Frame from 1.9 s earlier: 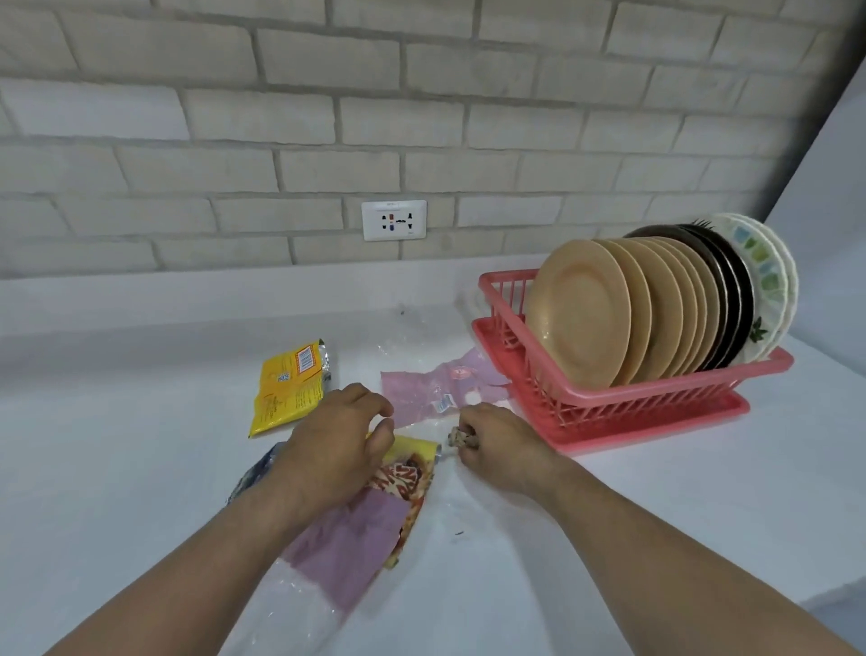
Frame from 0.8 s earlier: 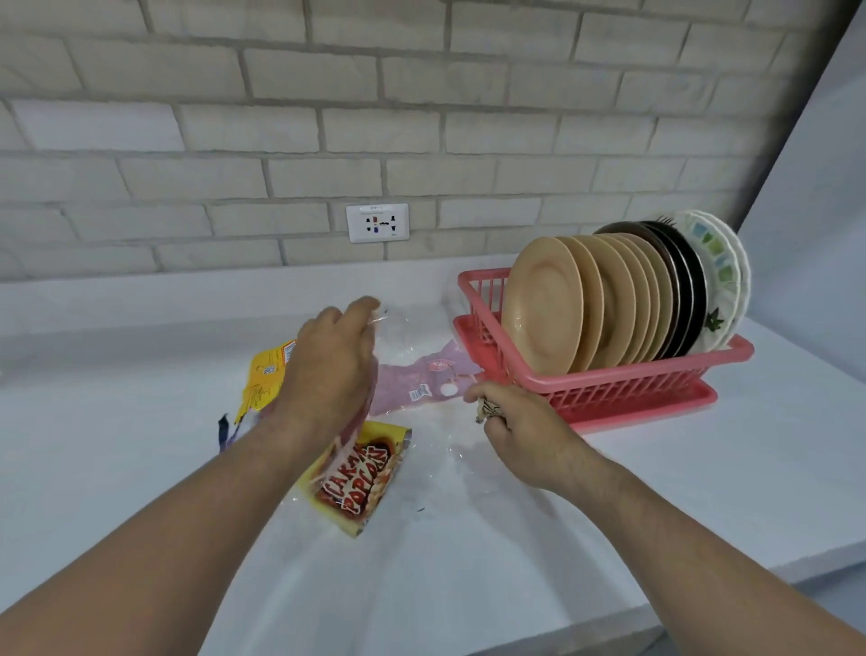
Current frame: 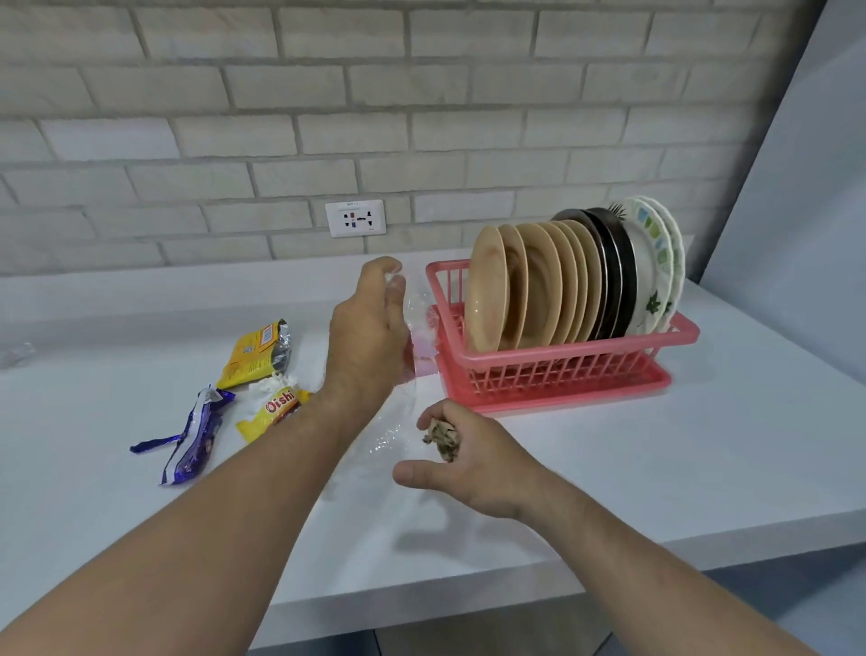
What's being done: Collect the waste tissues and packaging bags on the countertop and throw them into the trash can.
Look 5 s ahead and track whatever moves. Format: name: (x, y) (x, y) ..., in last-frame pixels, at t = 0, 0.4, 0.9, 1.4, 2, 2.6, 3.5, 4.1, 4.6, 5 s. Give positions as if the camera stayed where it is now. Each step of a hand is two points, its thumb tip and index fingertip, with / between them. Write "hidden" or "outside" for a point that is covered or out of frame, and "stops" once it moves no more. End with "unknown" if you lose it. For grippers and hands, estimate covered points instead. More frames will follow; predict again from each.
clear plastic bag with pink-red print: (403, 372) (417, 375) (382, 403) (441, 456) outside outside outside outside stops
crumpled brownish tissue: (442, 437) (465, 413) (455, 406) (553, 473) (612, 655) outside outside hidden hidden hidden
left hand: (396, 272)/(405, 265) (466, 366)/(418, 300) (419, 430)/(423, 412) (425, 433)/(470, 450) (644, 641)/(657, 653) outside outside outside outside/(585, 635) (517, 578)/(507, 524)
right hand: (392, 470)/(415, 424) (425, 411)/(426, 418) (410, 414)/(438, 401) (534, 475)/(528, 486) (739, 642)/outside outside outside outside outside/(628, 615) (590, 544)/(577, 499)

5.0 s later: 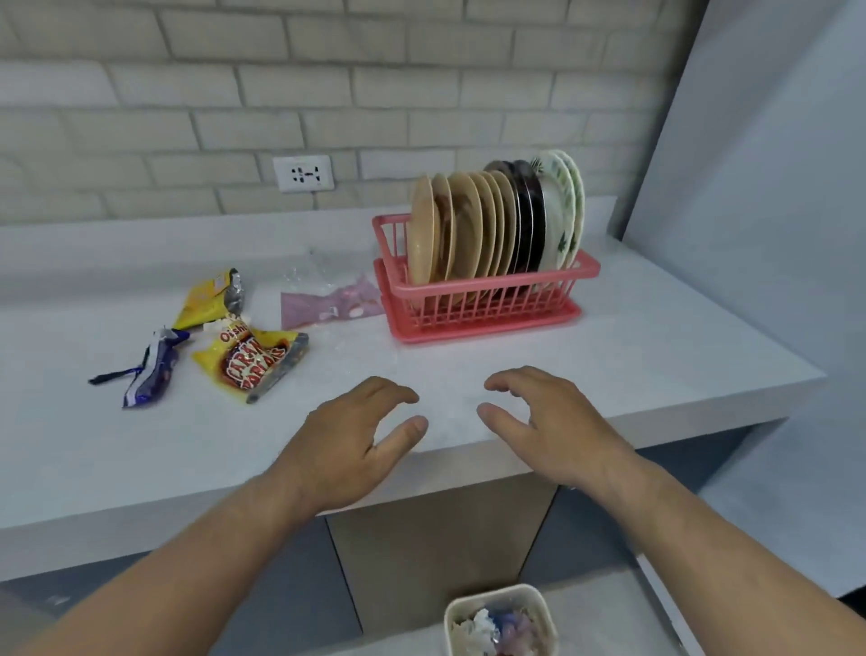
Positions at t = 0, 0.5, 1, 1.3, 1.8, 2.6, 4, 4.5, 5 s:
pink and clear plastic wrapper: (330, 302) (330, 302) (330, 302) (330, 302) (352, 321) (334, 320) (246, 342) (314, 322) (309, 326)
Oishi caramel popcorn bag: (250, 358) (250, 358) (250, 358) (250, 358) (250, 358) (274, 381) hidden hidden hidden
larger crumpled white tissue: (218, 330) (218, 330) (218, 330) (218, 330) (218, 330) (218, 330) (218, 330) (219, 329) (240, 335)
left hand: (422, 419)/(423, 397) (375, 375)/(376, 364) (268, 321)/(279, 324) (264, 298)/(277, 296) (269, 277)/(278, 270) (261, 397)/(292, 352) (128, 325)/(149, 314) (161, 321)/(136, 339) (161, 346)/(159, 348)
right hand: (483, 402)/(480, 380) (420, 373)/(424, 347) (313, 365)/(333, 325) (320, 356)/(335, 320) (343, 344)/(346, 346) (322, 327)/(329, 320) (245, 319)/(249, 318) (196, 334)/(236, 325) (238, 340)/(246, 338)

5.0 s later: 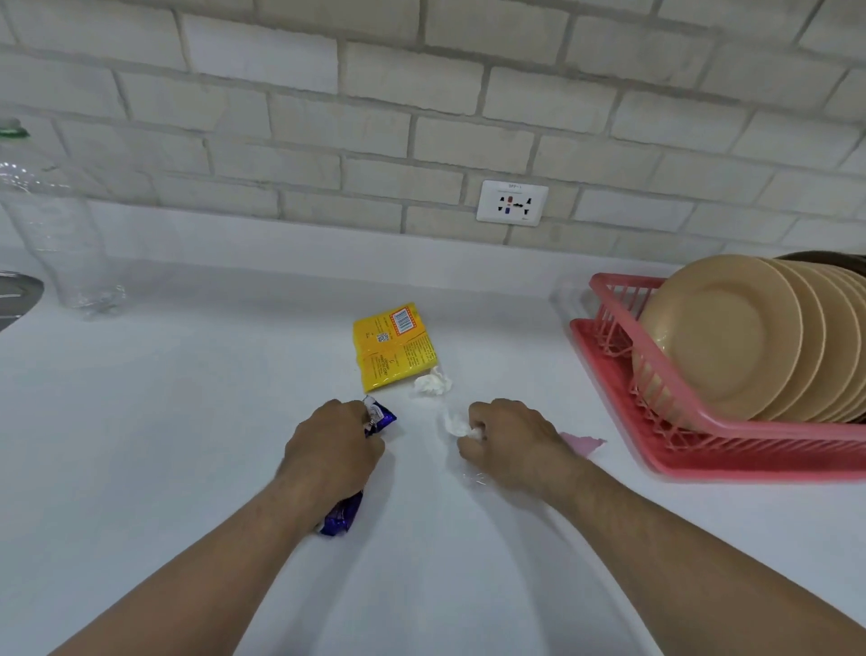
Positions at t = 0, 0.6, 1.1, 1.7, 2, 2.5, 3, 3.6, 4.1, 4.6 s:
pink and clear plastic wrapper: (575, 445) (771, 609) outside outside outside outside outside outside stops
purple snack wrapper: (355, 473) (663, 591) outside outside outside outside outside outside stops
larger crumpled white tissue: (463, 426) (718, 506) outside outside outside outside outside hidden hidden hidden
left hand: (372, 428)/(364, 425) (633, 502)/(627, 516) outside outside outside outside outside outside outside outside
right hand: (467, 438)/(487, 444) (749, 535)/(713, 506) outside outside outside outside outside outside outside outside

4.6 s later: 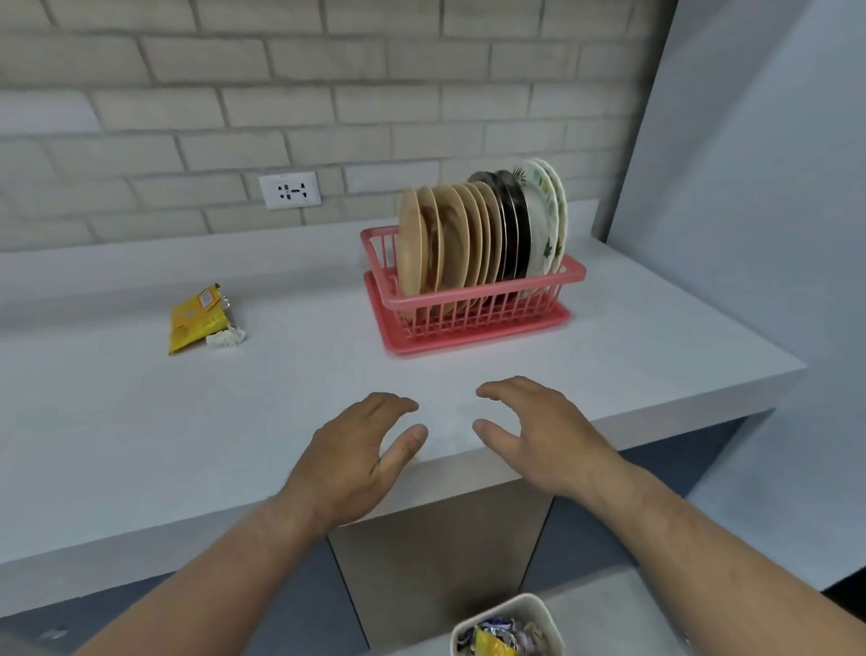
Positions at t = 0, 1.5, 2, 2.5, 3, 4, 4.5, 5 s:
yellow snack packet: (199, 318) (207, 320) (234, 334) (292, 338) (406, 395) (506, 649) outside outside
small crumpled white tissue: (226, 337) (226, 336) (261, 330) (323, 340) (437, 429) outside (523, 654) (519, 655)
left hand: (419, 428)/(420, 403) (208, 334)/(201, 280) (221, 338)/(223, 322) (271, 340)/(275, 340) (389, 380)/(386, 410) (516, 646)/(506, 636) (506, 650)/(499, 649) (489, 655)/(492, 654)
right hand: (476, 415)/(474, 384) (225, 337)/(231, 345) (261, 332)/(262, 337) (319, 335)/(328, 344) (436, 432)/(442, 429) outside (528, 655)/(521, 643) (517, 655)/(516, 646)

